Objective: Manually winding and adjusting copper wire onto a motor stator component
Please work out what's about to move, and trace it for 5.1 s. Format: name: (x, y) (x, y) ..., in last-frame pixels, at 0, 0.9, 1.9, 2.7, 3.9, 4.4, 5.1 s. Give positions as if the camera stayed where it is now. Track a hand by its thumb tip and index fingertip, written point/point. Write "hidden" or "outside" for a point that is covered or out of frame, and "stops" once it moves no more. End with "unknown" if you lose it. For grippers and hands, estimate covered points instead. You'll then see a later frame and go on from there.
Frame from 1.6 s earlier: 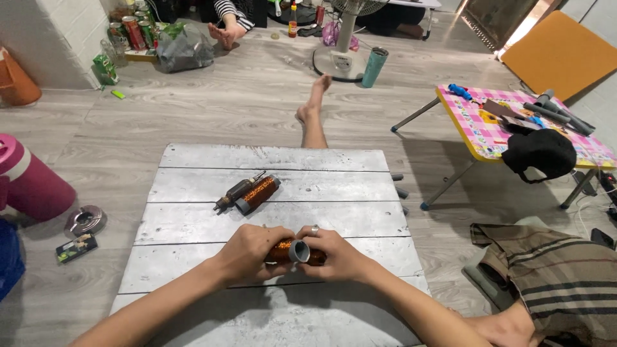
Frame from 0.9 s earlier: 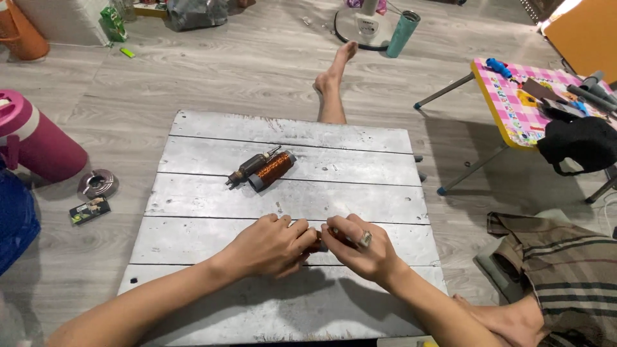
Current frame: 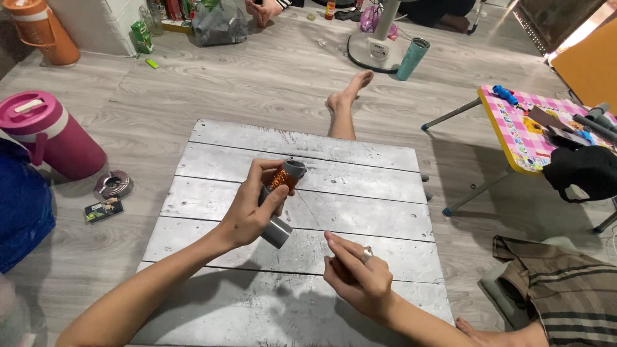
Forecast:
gray PVC pipe assembly with copper winding: (278, 188) (320, 268) (317, 242) (319, 247) (299, 221) (293, 214) (296, 220)
small bundle of copper wire: (347, 271) (361, 239) (354, 254) (353, 246) (343, 255) (337, 259) (361, 246)
left hand: (286, 189)/(285, 166) (319, 281)/(333, 235) (319, 254)/(324, 224) (320, 260)/(332, 233) (304, 228)/(294, 213) (300, 221)/(301, 196) (307, 226)/(308, 205)
right hand: (329, 261)/(329, 241) (346, 232)/(339, 228) (337, 277)/(342, 269) (337, 246)/(346, 242) (315, 255)/(317, 255) (313, 267)/(305, 267) (345, 235)/(333, 238)

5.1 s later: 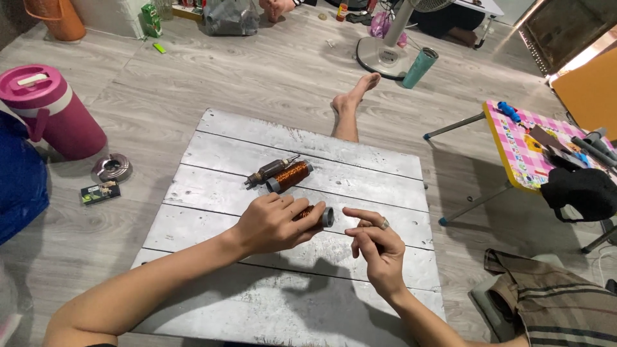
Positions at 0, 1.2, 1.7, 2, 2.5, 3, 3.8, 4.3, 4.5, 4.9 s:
gray PVC pipe assembly with copper winding: (308, 216) (304, 208) (304, 217) (305, 218) (314, 239) (312, 237) (312, 277) stops
small bundle of copper wire: (372, 246) (348, 260) (343, 256) (354, 247) (344, 256) (342, 256) stops
left hand: (318, 222)/(322, 202) (316, 218)/(314, 192) (321, 233)/(323, 208) (323, 231)/(323, 207) (329, 255)/(334, 229) (328, 249)/(330, 229) (312, 293)/(314, 263) stops
right hand: (357, 234)/(345, 236) (328, 257)/(321, 264) (337, 238)/(334, 253) (342, 227)/(340, 246) (326, 241)/(328, 256) (322, 249)/(331, 258) (328, 259)/(329, 255) stops

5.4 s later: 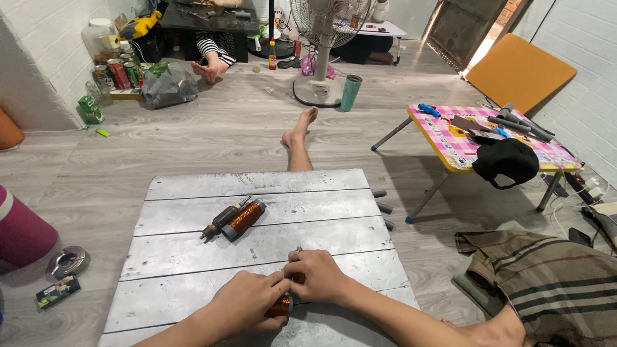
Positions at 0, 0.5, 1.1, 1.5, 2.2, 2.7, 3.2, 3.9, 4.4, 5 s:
gray PVC pipe assembly with copper winding: (279, 306) (279, 306) (279, 305) (280, 305) (278, 306) (277, 296) (272, 261) (257, 253) (277, 342) (251, 290)
small bundle of copper wire: (298, 279) (299, 278) (298, 277) (299, 277) (295, 279) (299, 284) (299, 286) (293, 276) (296, 292) (297, 290)
left hand: (281, 319)/(280, 291) (281, 320)/(280, 291) (282, 320)/(279, 292) (283, 320)/(280, 290) (278, 321)/(279, 292) (273, 309)/(271, 287) (277, 276)/(272, 249) (269, 264)/(267, 240) outside/(287, 338) (262, 294)/(270, 280)

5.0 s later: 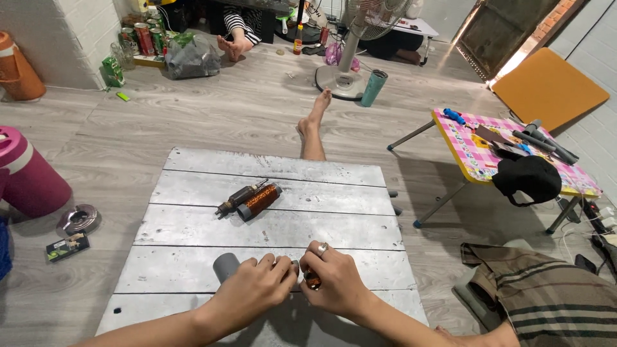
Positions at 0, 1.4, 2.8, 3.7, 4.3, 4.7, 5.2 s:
gray PVC pipe assembly with copper winding: (265, 273) (271, 223) (288, 315) (284, 316) (286, 260) (281, 261) (284, 285)
small bundle of copper wire: (312, 280) (321, 269) (333, 282) (332, 277) (329, 297) (325, 273) (332, 273)
left hand: (275, 278)/(285, 266) (278, 228)/(272, 203) (289, 333)/(298, 314) (281, 337)/(304, 289) (297, 271)/(294, 237) (290, 278)/(296, 255) (289, 300)/(293, 259)
right hand: (306, 278)/(306, 268) (301, 267)/(304, 261) (320, 306)/(320, 295) (306, 264)/(313, 265) (301, 289)/(305, 294) (301, 277)/(301, 275) (308, 270)/(311, 270)

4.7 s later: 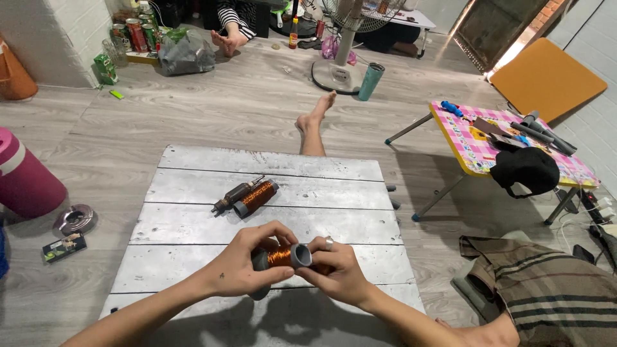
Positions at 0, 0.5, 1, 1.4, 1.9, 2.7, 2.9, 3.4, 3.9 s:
gray PVC pipe assembly with copper winding: (279, 257) (282, 281) (281, 274) (279, 299) (276, 242) (280, 255) (280, 252) (282, 258) (281, 247)
left hand: (288, 274)/(294, 251) (287, 296)/(291, 255) (294, 296)/(290, 274) (290, 301)/(287, 295) (283, 255)/(276, 239) (288, 261)/(283, 252) (288, 265)/(282, 247) (298, 278)/(289, 253) (286, 262)/(282, 244)
right hand: (299, 273)/(299, 271) (306, 266)/(309, 265) (301, 279)/(297, 280) (299, 278)/(305, 278) (297, 266)/(298, 266) (299, 268)/(302, 268) (301, 266)/(302, 266) (308, 263)/(305, 258) (305, 268)/(305, 270)

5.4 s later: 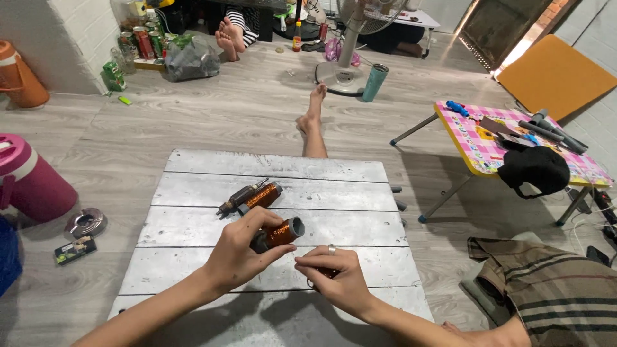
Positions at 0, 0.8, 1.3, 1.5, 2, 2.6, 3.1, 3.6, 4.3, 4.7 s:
gray PVC pipe assembly with copper winding: (277, 235) (269, 252) (277, 236) (274, 232) (274, 232) (276, 251) (276, 237) (283, 263) (283, 242) (283, 246)
small bundle of copper wire: (325, 274) (323, 269) (321, 266) (319, 265) (316, 258) (327, 254) (323, 262) (326, 257) (318, 268) (315, 267)
left hand: (292, 250)/(280, 228) (279, 261)/(279, 257) (286, 244)/(286, 230) (287, 242)/(292, 219) (289, 240)/(285, 217) (289, 256)/(285, 247) (288, 248)/(283, 225) (291, 265)/(296, 247) (295, 254)/(293, 236) (291, 270)/(293, 247)
right hand: (300, 270)/(293, 264) (304, 254)/(305, 256) (301, 260)/(298, 251) (301, 260)/(295, 254) (305, 242)/(299, 240) (305, 257)/(302, 254) (302, 262)/(300, 262) (308, 254)/(304, 253) (303, 260)/(299, 264) (296, 256)/(295, 263)

